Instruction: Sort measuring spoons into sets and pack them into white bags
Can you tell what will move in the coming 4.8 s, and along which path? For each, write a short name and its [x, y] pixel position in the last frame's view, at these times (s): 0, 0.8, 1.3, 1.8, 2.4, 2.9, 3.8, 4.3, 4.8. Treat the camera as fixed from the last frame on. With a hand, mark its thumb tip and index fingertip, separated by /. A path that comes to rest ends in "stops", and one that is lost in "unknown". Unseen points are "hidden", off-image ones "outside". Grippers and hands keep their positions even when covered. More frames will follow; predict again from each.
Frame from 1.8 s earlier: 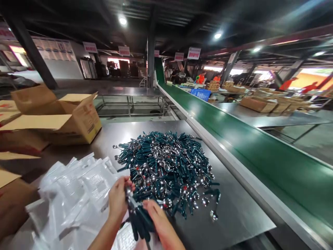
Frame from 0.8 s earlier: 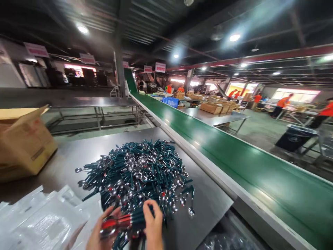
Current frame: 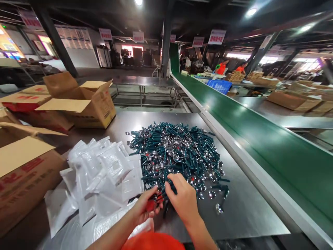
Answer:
bunch of teal-handled measuring spoons: [161, 197] [154, 191] [153, 191] [154, 195] [155, 195] [156, 198] [155, 203] [153, 207] [173, 209]
left hand: [157, 183]/[160, 196] [151, 188]/[149, 191] [153, 191]/[150, 196] [152, 192]/[149, 196] [152, 193]/[152, 201] [151, 194]/[152, 205] [150, 194]/[147, 204] [146, 193]/[145, 209] [146, 217]/[146, 219]
right hand: [169, 181]/[166, 178] [169, 190]/[167, 186] [168, 191]/[166, 182] [173, 191]/[169, 188] [169, 191]/[165, 178] [167, 193]/[166, 192] [164, 188]/[164, 194] [158, 194]/[161, 195] [179, 196]/[181, 201]

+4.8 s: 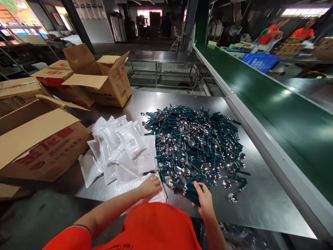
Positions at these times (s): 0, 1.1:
bunch of teal-handled measuring spoons: [186, 190] [205, 176]
white padded bag: [140, 192] [168, 184]
left hand: [159, 190]/[159, 191] [172, 176]/[171, 176]
right hand: [194, 181]/[195, 185] [217, 179]/[219, 181]

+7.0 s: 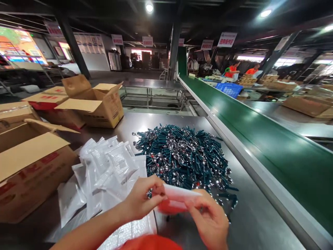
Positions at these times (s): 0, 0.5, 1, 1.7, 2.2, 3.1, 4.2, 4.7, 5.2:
white padded bag: [174, 201] [159, 198] [113, 182] [115, 168] stops
left hand: [164, 195]/[159, 198] [148, 177]/[151, 185] [120, 168]/[114, 159] [122, 173]/[118, 166] [122, 176]/[117, 170] stops

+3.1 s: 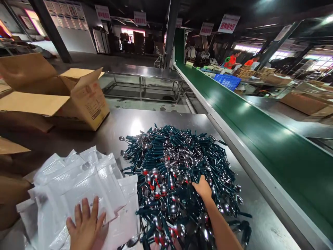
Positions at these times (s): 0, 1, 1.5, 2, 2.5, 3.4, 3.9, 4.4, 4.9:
bunch of teal-handled measuring spoons: hidden hidden hidden hidden [187, 174] outside outside outside outside
left hand: [100, 211]/[95, 200] [100, 209]/[96, 198] [101, 210]/[96, 199] [101, 211]/[95, 199] [101, 210]/[96, 199] outside/[137, 204] [132, 240]/[136, 224] outside/[138, 238] outside/[140, 228]
right hand: [193, 181]/[197, 179] [189, 170]/[190, 172] [191, 167]/[187, 170] [190, 162]/[186, 163] [188, 162]/[186, 165] outside outside outside outside

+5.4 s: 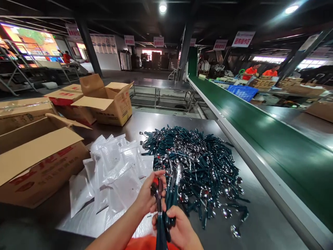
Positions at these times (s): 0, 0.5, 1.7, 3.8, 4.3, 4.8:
bunch of teal-handled measuring spoons: [165, 203] [162, 204] [162, 200] hidden [164, 211] [165, 192]
right hand: [169, 212]/[165, 210] [168, 215]/[165, 210] [166, 219]/[165, 201] unknown

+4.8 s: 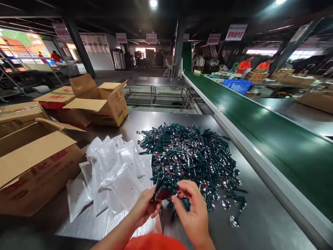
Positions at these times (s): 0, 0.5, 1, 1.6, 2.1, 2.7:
bunch of teal-handled measuring spoons: [162, 190] [164, 197] [164, 198] [166, 197] [147, 188] [152, 181]
left hand: [160, 187]/[161, 201] [159, 188]/[164, 202] [159, 190]/[164, 202] [160, 193]/[161, 207] [149, 190]/[146, 198] [146, 181]/[150, 189]
right hand: [176, 194]/[177, 187] [175, 196]/[176, 193] [174, 197]/[174, 191] [171, 193]/[171, 186] [192, 189]/[188, 187] [186, 187]/[193, 178]

